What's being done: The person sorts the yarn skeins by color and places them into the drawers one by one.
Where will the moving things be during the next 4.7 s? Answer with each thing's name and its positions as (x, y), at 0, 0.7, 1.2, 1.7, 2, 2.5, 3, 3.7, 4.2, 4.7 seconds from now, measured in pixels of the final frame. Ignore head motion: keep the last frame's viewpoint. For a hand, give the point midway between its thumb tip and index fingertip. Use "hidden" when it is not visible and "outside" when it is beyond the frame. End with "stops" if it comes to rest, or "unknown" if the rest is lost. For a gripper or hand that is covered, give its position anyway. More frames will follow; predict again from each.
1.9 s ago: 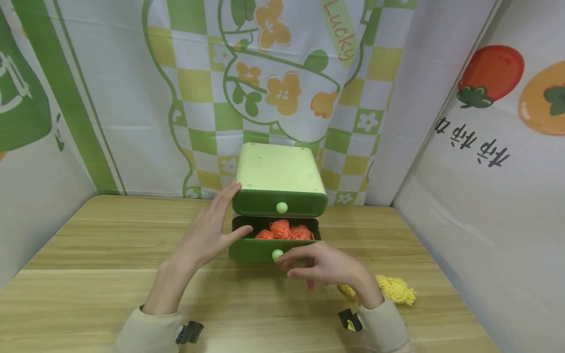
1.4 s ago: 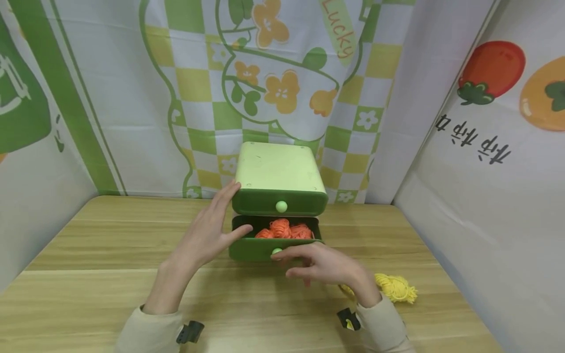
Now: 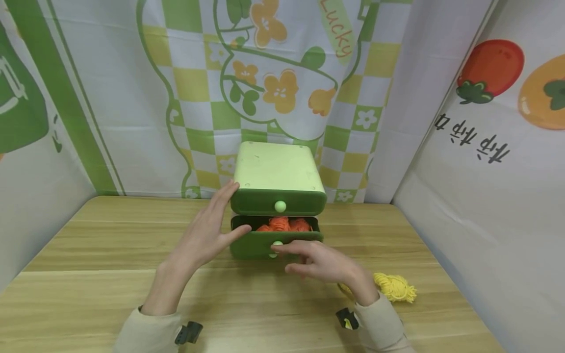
green middle drawer with round knob: (276, 241) (275, 234) (275, 230) stops
right hand: (271, 257) (270, 251) (269, 248) (271, 243) (273, 242) (273, 246) (269, 256) (266, 256) (265, 256) (266, 265)

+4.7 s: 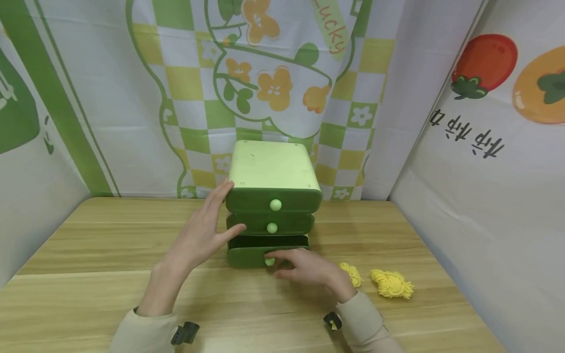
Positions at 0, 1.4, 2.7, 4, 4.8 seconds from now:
green bottom drawer with round knob: (268, 255) (269, 269) stops
right hand: (263, 264) (264, 285) (312, 247) (332, 264) (331, 269)

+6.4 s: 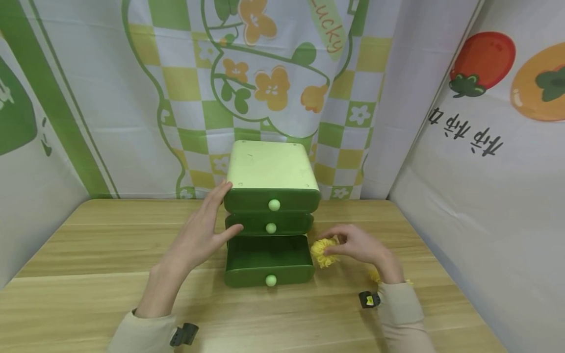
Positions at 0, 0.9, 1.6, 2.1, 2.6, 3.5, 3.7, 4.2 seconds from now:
round yellow yarn skein: (325, 252) (306, 246) (296, 249) (294, 252) stops
right hand: (311, 244) (295, 240) (285, 244) (284, 245) (287, 244) (299, 243) (303, 242) (315, 239)

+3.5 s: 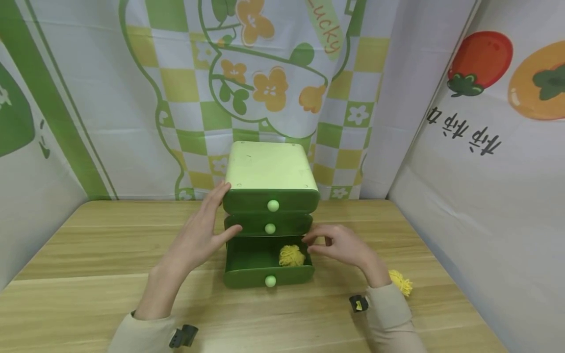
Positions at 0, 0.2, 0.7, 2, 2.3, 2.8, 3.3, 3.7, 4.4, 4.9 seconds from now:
oblong yellow yarn skein: (399, 283) (399, 283) (399, 283) (399, 283) (399, 283) (399, 283) (397, 287) (396, 286) (387, 277) (375, 268)
right hand: (298, 243) (302, 242) (314, 239) (352, 246) (359, 252) (363, 263) (364, 271) (363, 270) (355, 261) (346, 253)

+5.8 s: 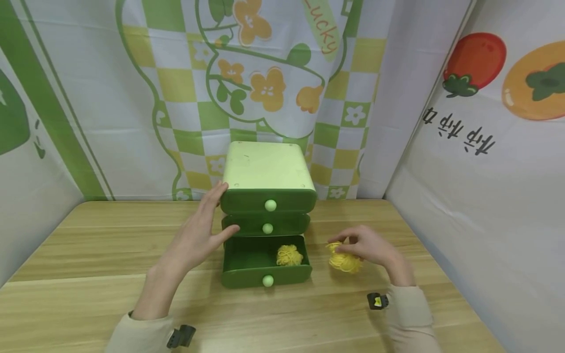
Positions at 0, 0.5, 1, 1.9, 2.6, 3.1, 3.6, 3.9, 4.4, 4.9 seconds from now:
oblong yellow yarn skein: (344, 259) (333, 255) (319, 252) (287, 251) (270, 255) (260, 252) stops
right hand: (323, 244) (314, 241) (303, 240) (273, 241) (262, 247) (271, 243) (266, 257) (264, 273) (265, 289) (264, 288)

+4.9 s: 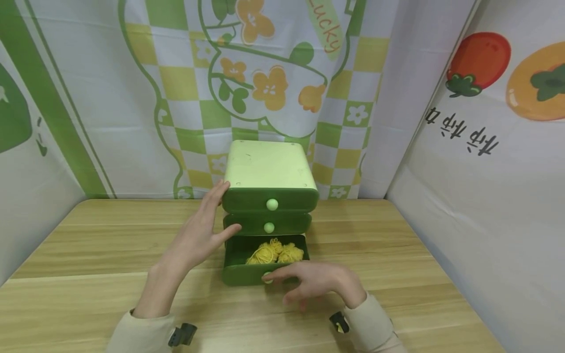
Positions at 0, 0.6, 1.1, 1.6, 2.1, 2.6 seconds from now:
green bottom drawer with round knob: (267, 269) (267, 261) (266, 252) (266, 245) stops
right hand: (265, 287) (265, 276) (266, 266) (274, 256) unknown

